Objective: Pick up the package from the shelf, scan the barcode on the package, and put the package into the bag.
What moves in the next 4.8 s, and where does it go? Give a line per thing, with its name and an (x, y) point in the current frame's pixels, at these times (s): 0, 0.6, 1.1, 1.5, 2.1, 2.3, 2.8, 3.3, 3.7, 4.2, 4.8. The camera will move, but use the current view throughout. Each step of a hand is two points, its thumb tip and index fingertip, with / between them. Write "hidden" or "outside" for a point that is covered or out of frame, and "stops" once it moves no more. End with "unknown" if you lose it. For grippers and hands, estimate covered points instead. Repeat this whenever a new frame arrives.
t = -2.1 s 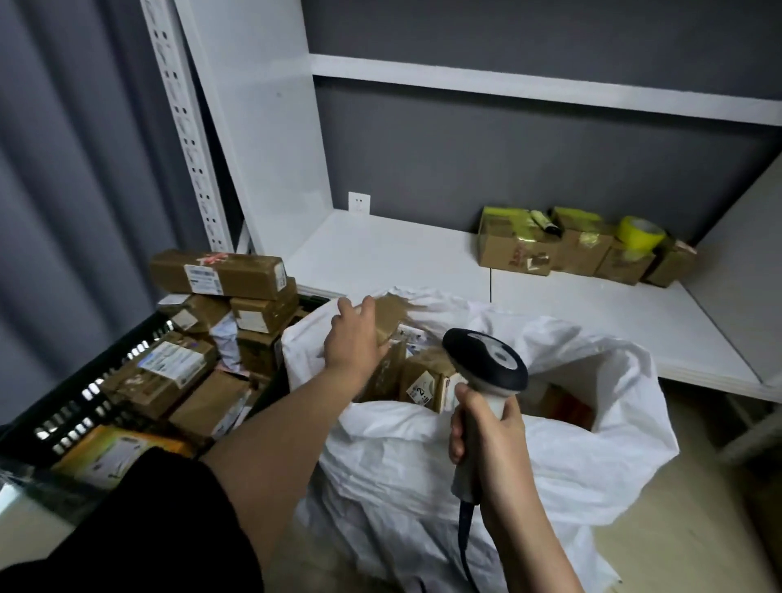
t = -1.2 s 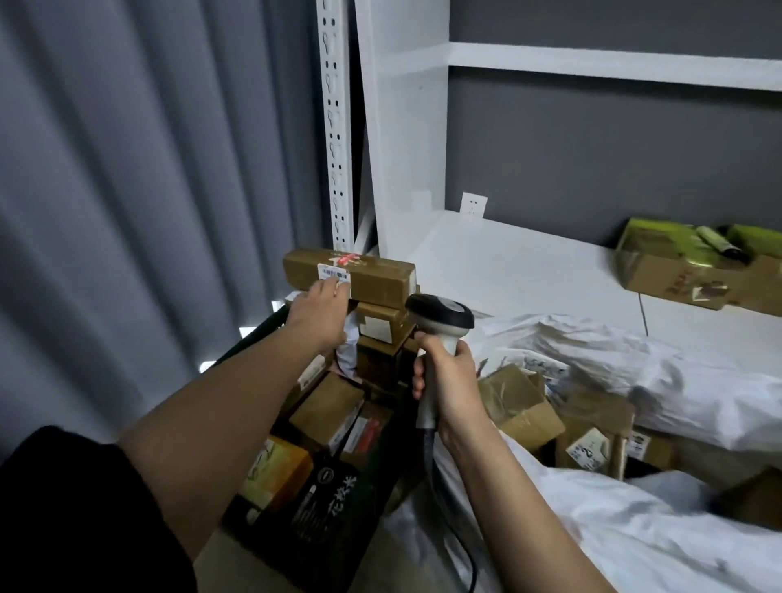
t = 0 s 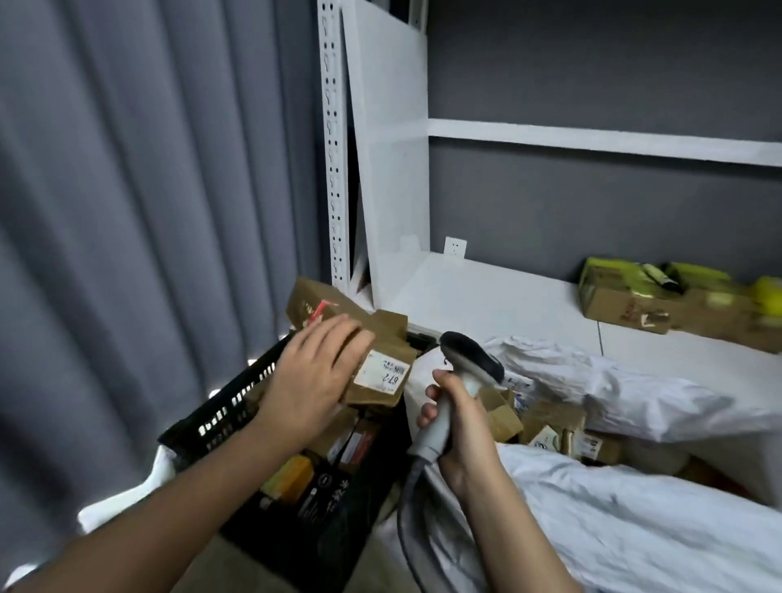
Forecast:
handheld barcode scanner: (468, 369) (521, 436) (546, 448) (520, 443) (396, 489) (400, 487) (404, 483) (426, 473) (684, 434) outside (618, 414)
long narrow cardboard box: (351, 341) (342, 387) (350, 417) (325, 413) (302, 382) (303, 382) (301, 380) (314, 374) (506, 356) (637, 422) (651, 431)
left hand: (360, 392)/(366, 329) (334, 378)/(255, 344) (244, 425)/(225, 423) (226, 469)/(229, 450) (231, 456)/(227, 432) (232, 452)/(228, 431) (234, 450)/(231, 429) (247, 442)/(242, 423) (489, 369)/(448, 347) (693, 442)/(596, 404) (427, 393)/(421, 413)
right hand: (430, 372)/(434, 375) (470, 434)/(473, 425) (483, 443)/(513, 432) (472, 455)/(488, 450) (371, 528)/(392, 547) (380, 526)/(398, 541) (382, 526)/(399, 531) (402, 507)/(414, 494) (637, 447)/(658, 452) outside (584, 431)/(598, 432)

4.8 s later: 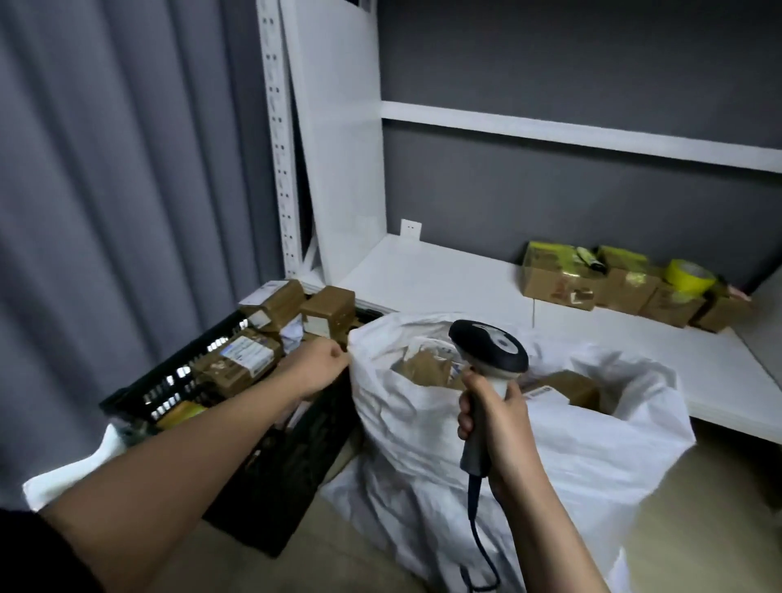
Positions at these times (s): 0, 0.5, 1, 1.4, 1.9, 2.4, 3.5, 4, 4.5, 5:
handheld barcode scanner: (487, 358) (292, 360) (284, 364) (298, 369) (289, 387) (292, 440) (302, 441) (443, 429) (472, 430) (338, 359)
flat printed box with blue-marked label: (237, 359) (237, 359) (238, 355) (244, 359) (234, 361) (259, 371) (269, 383) (414, 334) (460, 372) (460, 372)
left hand: (348, 353)/(342, 370) (213, 404)/(179, 363) (240, 389)/(206, 353) (245, 388)/(204, 357) (213, 414)/(192, 346) (227, 436)/(199, 353) (232, 443)/(211, 360) (404, 330)/(361, 298) (438, 336)/(437, 360) (298, 341)/(273, 307)
right hand: (461, 373)/(472, 373) (272, 377)/(281, 381) (268, 376)/(275, 379) (281, 380)/(287, 384) (269, 403)/(282, 413) (265, 464)/(290, 483) (280, 464)/(294, 465) (413, 447)/(425, 444) (443, 444)/(450, 446) (321, 372)/(327, 376)

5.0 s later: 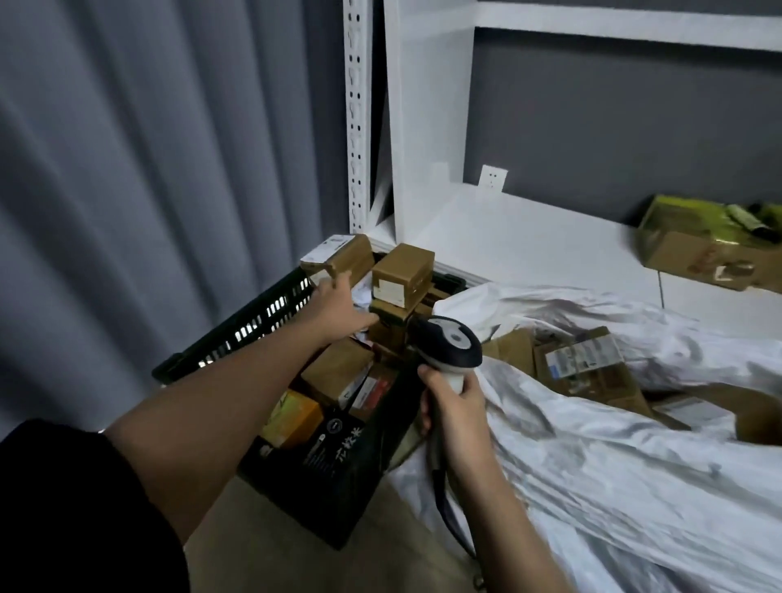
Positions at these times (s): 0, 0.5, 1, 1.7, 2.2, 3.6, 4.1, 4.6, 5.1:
handheld barcode scanner: (445, 352) (439, 356) (473, 347) (520, 298) (487, 268) (403, 318) (659, 327) outside (571, 309)
small cardboard box marked 4-2: (402, 275) (407, 268) (369, 298) (417, 314) (390, 287) (358, 277) (467, 280) (664, 370) (664, 370)
left hand: (379, 316)/(346, 270) (416, 284)/(385, 260) (329, 287)/(341, 313) (363, 310)/(404, 335) (358, 326)/(348, 301) (347, 317)/(339, 296) (450, 299)/(417, 259) (772, 319)/(688, 337) (367, 311)/(360, 318)
right hand: (421, 369)/(429, 373) (417, 368)/(424, 362) (421, 360)/(438, 373) (465, 290)/(480, 287) (448, 280)/(457, 283) (372, 350)/(397, 376) (619, 339)/(644, 352) outside (542, 323)/(560, 337)

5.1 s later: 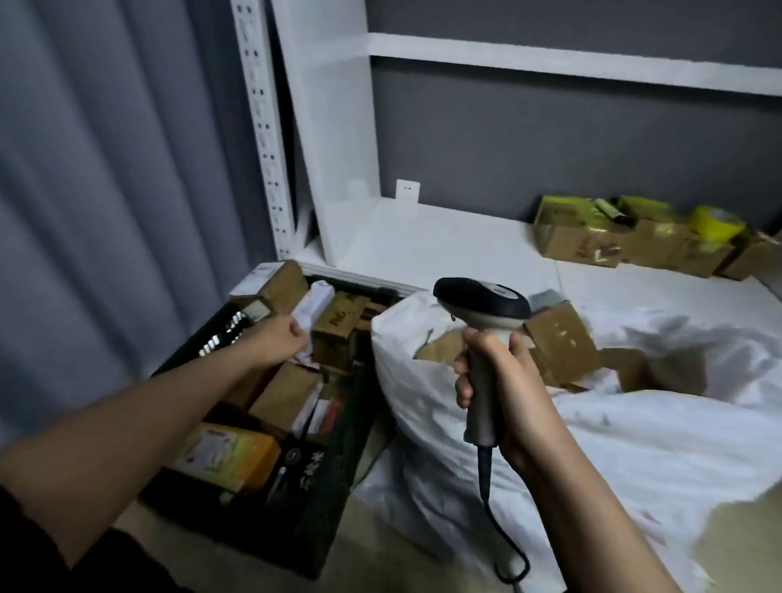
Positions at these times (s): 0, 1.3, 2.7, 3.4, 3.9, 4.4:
handheld barcode scanner: (483, 313) (338, 324) (333, 319) (516, 298) (517, 305) (339, 339)
brown box with two white labels: (269, 289) (267, 284) (295, 293) (416, 293) (466, 333) (444, 335)
left hand: (309, 338)/(302, 346) (271, 285)/(234, 280) (314, 336)/(262, 314) (417, 299)/(367, 283) (449, 314)/(415, 324) (246, 417)/(230, 410)
right hand: (463, 328)/(478, 338) (323, 339)/(334, 340) (307, 337)/(313, 360) (485, 306)/(501, 306) (490, 312)/(503, 317) (319, 356)/(335, 355)

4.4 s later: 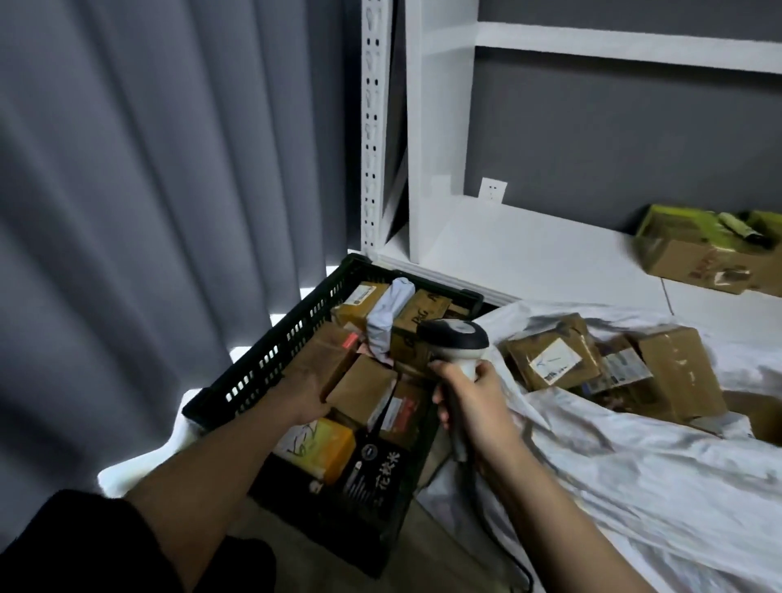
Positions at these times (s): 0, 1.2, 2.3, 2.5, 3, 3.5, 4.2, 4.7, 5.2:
handheld barcode scanner: (453, 345) (467, 332) (512, 348) (514, 348) (640, 341) outside (687, 349) (408, 340) (400, 353)
small cardboard box marked 2-3: (362, 391) (376, 355) (411, 317) (411, 319) (468, 311) outside (780, 423) stops
left hand: (336, 408)/(319, 398) (381, 367)/(372, 373) (424, 360)/(380, 336) (425, 360)/(379, 337) (467, 342)/(433, 317) outside/(775, 339) (431, 318)/(424, 313) (327, 385)/(290, 350) (337, 385)/(299, 354)
right hand: (433, 361)/(446, 361) (451, 346)/(458, 354) (496, 373)/(507, 387) (499, 371)/(511, 381) (610, 355)/(627, 360) outside (654, 358)/(673, 371) (394, 350)/(408, 353) (384, 362)/(396, 364)

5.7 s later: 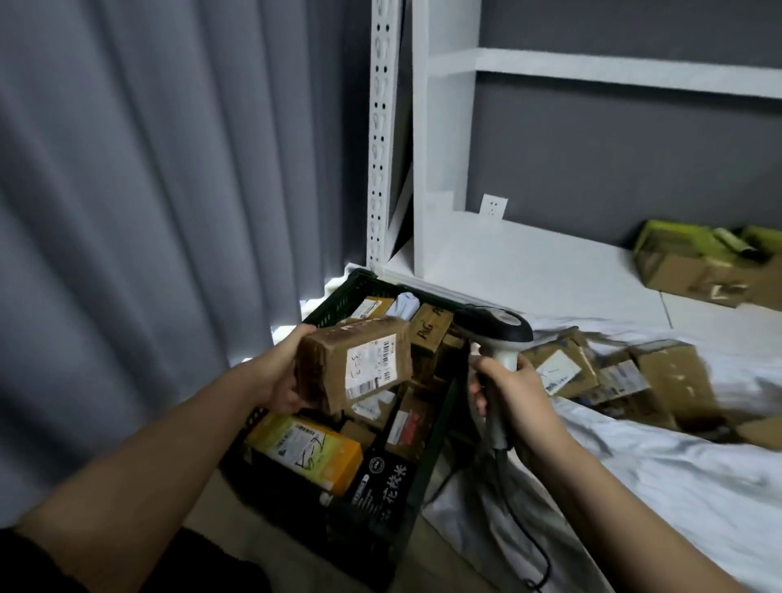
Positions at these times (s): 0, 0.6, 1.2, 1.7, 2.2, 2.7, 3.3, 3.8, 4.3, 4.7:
handheld barcode scanner: (495, 335) (547, 335) (555, 336) (544, 337) (656, 341) outside outside (503, 347) (456, 333) (470, 336)
taped brown box marked 3-3: (354, 363) (407, 298) (396, 279) (397, 278) (456, 292) (731, 361) (726, 421) (726, 421) hidden hidden
left hand: (327, 331)/(336, 370) (365, 308)/(397, 324) (361, 309)/(393, 309) (360, 309)/(396, 308) (437, 311)/(436, 313) (742, 385)/(700, 331) (692, 361)/(688, 358) (368, 353)/(361, 345) (414, 352)/(407, 319) (440, 348)/(410, 323)
right hand: (470, 358)/(478, 362) (520, 357)/(529, 398) (517, 363)/(533, 406) (515, 362)/(522, 407) (620, 357)/(639, 362) outside outside (485, 363)/(495, 365) (439, 341)/(448, 342) (451, 342)/(463, 349)

